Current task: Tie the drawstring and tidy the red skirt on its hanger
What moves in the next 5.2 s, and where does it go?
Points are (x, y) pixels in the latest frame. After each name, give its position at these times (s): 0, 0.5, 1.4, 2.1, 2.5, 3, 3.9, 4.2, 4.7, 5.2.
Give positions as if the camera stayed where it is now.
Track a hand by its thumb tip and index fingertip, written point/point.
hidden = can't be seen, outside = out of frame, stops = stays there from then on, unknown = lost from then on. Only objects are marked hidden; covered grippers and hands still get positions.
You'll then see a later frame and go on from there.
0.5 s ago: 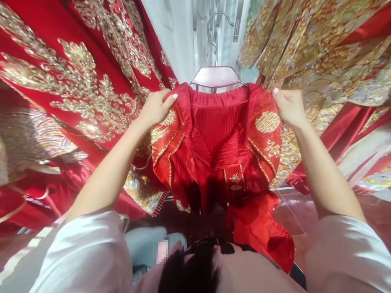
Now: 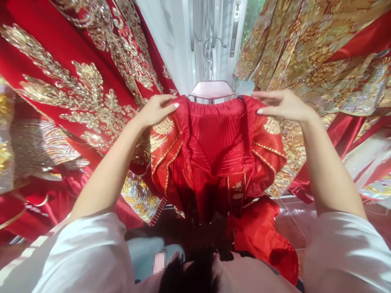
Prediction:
right hand: (256, 108)/(251, 96) (240, 97)/(238, 101) (214, 192)/(213, 192) (212, 181)/(212, 182) (210, 167)/(208, 173) (205, 159)/(204, 165) (211, 170)/(210, 174) (207, 188)/(209, 196) (214, 186)/(213, 191) (213, 171)/(211, 168)

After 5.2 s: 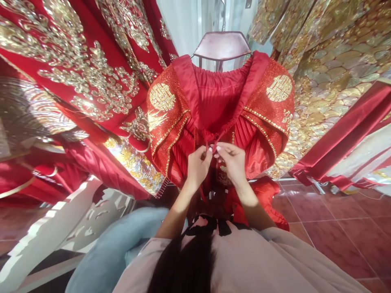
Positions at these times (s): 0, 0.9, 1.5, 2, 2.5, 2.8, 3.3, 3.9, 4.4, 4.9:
red pleated skirt with gold embroidery: (219, 126) (219, 128) (217, 131) (213, 129) (216, 129) (218, 129) (217, 127) (217, 129) (212, 131) (211, 131)
left hand: (212, 149)/(211, 159) (219, 151)/(213, 147) (156, 86)/(135, 86) (166, 109)/(165, 109) (216, 87)/(207, 100) (222, 106)/(213, 107) (203, 101)/(194, 101) (208, 86)/(200, 95) (196, 88)/(193, 89) (171, 39)/(160, 65)
right hand: (217, 148)/(215, 145) (226, 139)/(220, 140) (296, 98)/(289, 97) (251, 92)/(249, 85) (219, 97)/(219, 104) (219, 105)/(215, 105) (234, 100)/(234, 102) (237, 83)/(240, 89) (260, 84)/(259, 84) (286, 63)/(293, 83)

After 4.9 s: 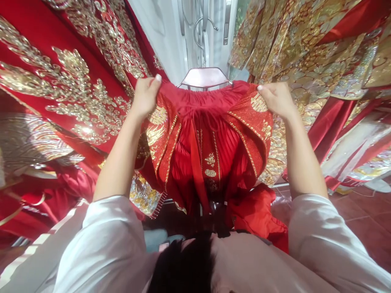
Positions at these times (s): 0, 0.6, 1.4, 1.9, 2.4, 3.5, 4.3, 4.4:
red pleated skirt with gold embroidery: (205, 145) (207, 145) (208, 147) (210, 148) (212, 149) (208, 136) stops
red jacket with gold embroidery: (258, 216) (258, 216) (258, 216) (258, 216) (258, 216) (256, 224) (237, 224) (235, 224)
left hand: (164, 77)/(155, 95) (162, 93)/(160, 106) unknown
right hand: (257, 89)/(267, 102) (258, 90)/(264, 104) (252, 89)/(246, 97) unknown

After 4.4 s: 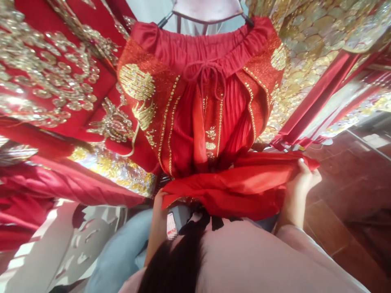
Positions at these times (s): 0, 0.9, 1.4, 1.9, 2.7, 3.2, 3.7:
red jacket with gold embroidery: (238, 187) (240, 178) (232, 203) (184, 214) (136, 158) (171, 137) (179, 124)
right hand: (298, 160)/(303, 162) (229, 155)/(231, 158) (214, 175)/(211, 147) (175, 149)/(172, 153) (114, 56)/(133, 72) (176, 29)/(163, 39) (192, 66)/(201, 85)

